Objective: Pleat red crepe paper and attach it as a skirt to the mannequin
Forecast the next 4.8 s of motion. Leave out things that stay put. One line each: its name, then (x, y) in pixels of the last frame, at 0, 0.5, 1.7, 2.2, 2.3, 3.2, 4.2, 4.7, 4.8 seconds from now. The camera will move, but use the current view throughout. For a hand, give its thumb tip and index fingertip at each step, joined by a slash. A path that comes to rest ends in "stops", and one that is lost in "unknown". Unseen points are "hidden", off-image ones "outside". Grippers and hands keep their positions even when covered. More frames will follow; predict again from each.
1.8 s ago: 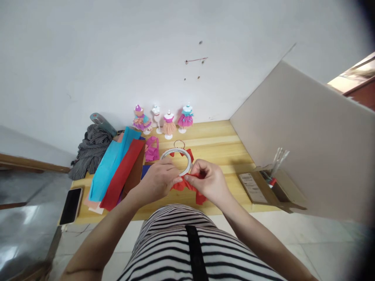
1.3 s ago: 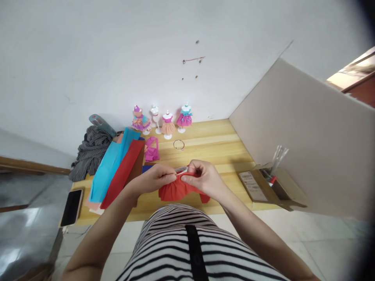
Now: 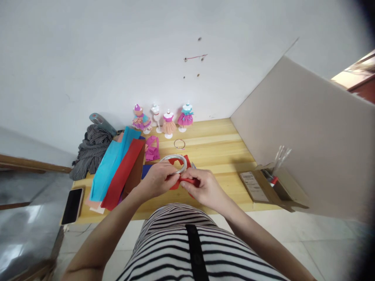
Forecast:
left hand: (177, 174)/(169, 184) (177, 172)/(169, 182) (182, 175)/(174, 186) (187, 182)/(176, 189) (188, 185)/(175, 189) (179, 174)/(169, 185) (176, 172)/(170, 183) (180, 175)/(175, 187) (181, 175)/(175, 187)
right hand: (183, 181)/(185, 187) (185, 179)/(189, 184) (188, 174)/(191, 180) (187, 175)/(195, 181) (187, 176)/(195, 181) (190, 178)/(193, 181) (187, 182)/(189, 187) (188, 177)/(191, 184) (189, 177)/(192, 183)

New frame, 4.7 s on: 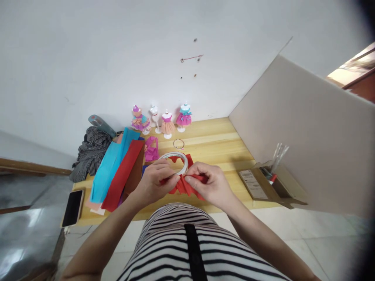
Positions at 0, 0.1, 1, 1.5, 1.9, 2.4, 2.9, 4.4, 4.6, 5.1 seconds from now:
pleated red crepe paper strip: (185, 183) (185, 183) (184, 183) (185, 183) (184, 176) (177, 177) (177, 178) (181, 181) stops
left hand: (178, 174)/(173, 186) (179, 174)/(173, 186) (180, 175)/(170, 186) (180, 173)/(169, 185) (179, 167)/(169, 178) (183, 164)/(172, 174) (171, 174)/(159, 182) (173, 178)/(169, 184) stops
right hand: (186, 176)/(189, 182) (187, 176)/(190, 182) (184, 171)/(199, 173) (185, 173)/(199, 176) (195, 163)/(200, 166) (193, 171)/(182, 165) (192, 164)/(182, 155) (183, 173)/(187, 177) (183, 175)/(188, 179) (183, 182)/(182, 188)

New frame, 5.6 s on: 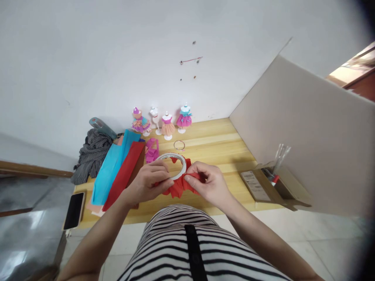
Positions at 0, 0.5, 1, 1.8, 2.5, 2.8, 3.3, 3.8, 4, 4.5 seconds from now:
pleated red crepe paper strip: (182, 184) (181, 183) (181, 184) (180, 185) (181, 186) (182, 187) (185, 193) (180, 185) (182, 187) (182, 182)
left hand: (175, 182)/(171, 187) (174, 178)/(169, 185) (174, 180)/(171, 186) (174, 181)/(170, 186) (174, 183)/(170, 188) (174, 185)/(171, 190) (172, 188)/(171, 191) (167, 169)/(171, 174) (177, 174)/(167, 185) (174, 174)/(163, 184)
right hand: (186, 176)/(190, 182) (183, 180)/(184, 183) (184, 177)/(186, 182) (183, 181)/(181, 184) (183, 179)/(184, 185) (180, 179)/(186, 184) (182, 184)/(177, 175) (179, 175)/(175, 169) (177, 173)/(176, 170) (182, 175)/(183, 176)

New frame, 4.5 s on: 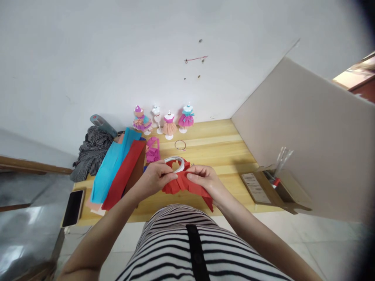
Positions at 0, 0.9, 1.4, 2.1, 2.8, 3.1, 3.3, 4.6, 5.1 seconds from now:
white tape roll: (173, 165) (179, 164) (181, 166) (180, 166) (179, 166) (179, 166) (179, 166) (174, 167) (171, 165)
left hand: (177, 174)/(166, 184) (183, 176)/(175, 185) (185, 177)/(175, 186) (187, 182)/(173, 188) (187, 185)/(170, 190) (187, 183)/(172, 190) (188, 183)/(172, 189) (170, 178)/(164, 185) (171, 175)/(165, 186)
right hand: (186, 175)/(186, 177) (185, 185)/(178, 180) (190, 180)/(187, 183) (188, 183)/(182, 184) (188, 179)/(191, 183) (187, 177)/(191, 178) (187, 178)/(191, 175) (183, 182)/(176, 175) (183, 180)/(183, 184)

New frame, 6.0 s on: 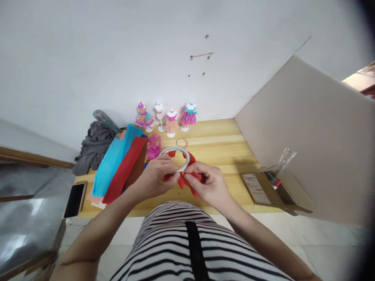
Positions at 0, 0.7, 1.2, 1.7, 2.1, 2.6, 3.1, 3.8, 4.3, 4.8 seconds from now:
pleated red crepe paper strip: (187, 179) (188, 177) (184, 181) (183, 189) (188, 190) (188, 177) (185, 168) (187, 162) (190, 154) (187, 155)
left hand: (178, 172)/(174, 183) (182, 172)/(178, 181) (184, 177)/(176, 184) (180, 170)/(167, 179) (182, 179)/(168, 182) (179, 173)/(180, 176) (173, 168)/(176, 170) (173, 168)/(178, 170) (173, 176)/(177, 175) (170, 170)/(174, 172)
right hand: (186, 174)/(186, 179) (185, 170)/(192, 176) (185, 173)/(193, 179) (186, 176)/(193, 182) (190, 173)/(196, 183) (190, 178)/(191, 179) (189, 183)/(185, 189) (201, 167)/(203, 153) (198, 160)/(196, 150) (194, 165)/(189, 157)

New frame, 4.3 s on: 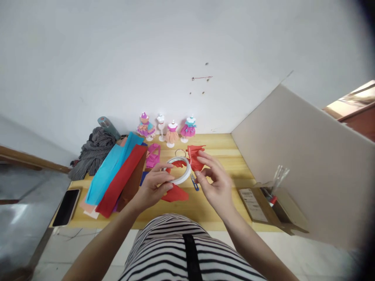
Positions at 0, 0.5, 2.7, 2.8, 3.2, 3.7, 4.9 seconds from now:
white tape roll: (178, 171) (174, 170) hidden (169, 172) (146, 167) (138, 173) (165, 178)
pleated red crepe paper strip: (190, 164) (186, 166) hidden (178, 169) (154, 166) (147, 174) (173, 181)
mini mannequin in blue and magenta dress: (189, 128) (189, 128) (196, 136) (196, 141) (184, 168) (176, 174) (173, 165)
right hand: (197, 170)/(196, 160) (194, 175)/(189, 168) (188, 146)/(189, 145) (188, 151)/(189, 150) (183, 186)/(184, 185) (177, 190)/(178, 187) (180, 169)/(178, 166)

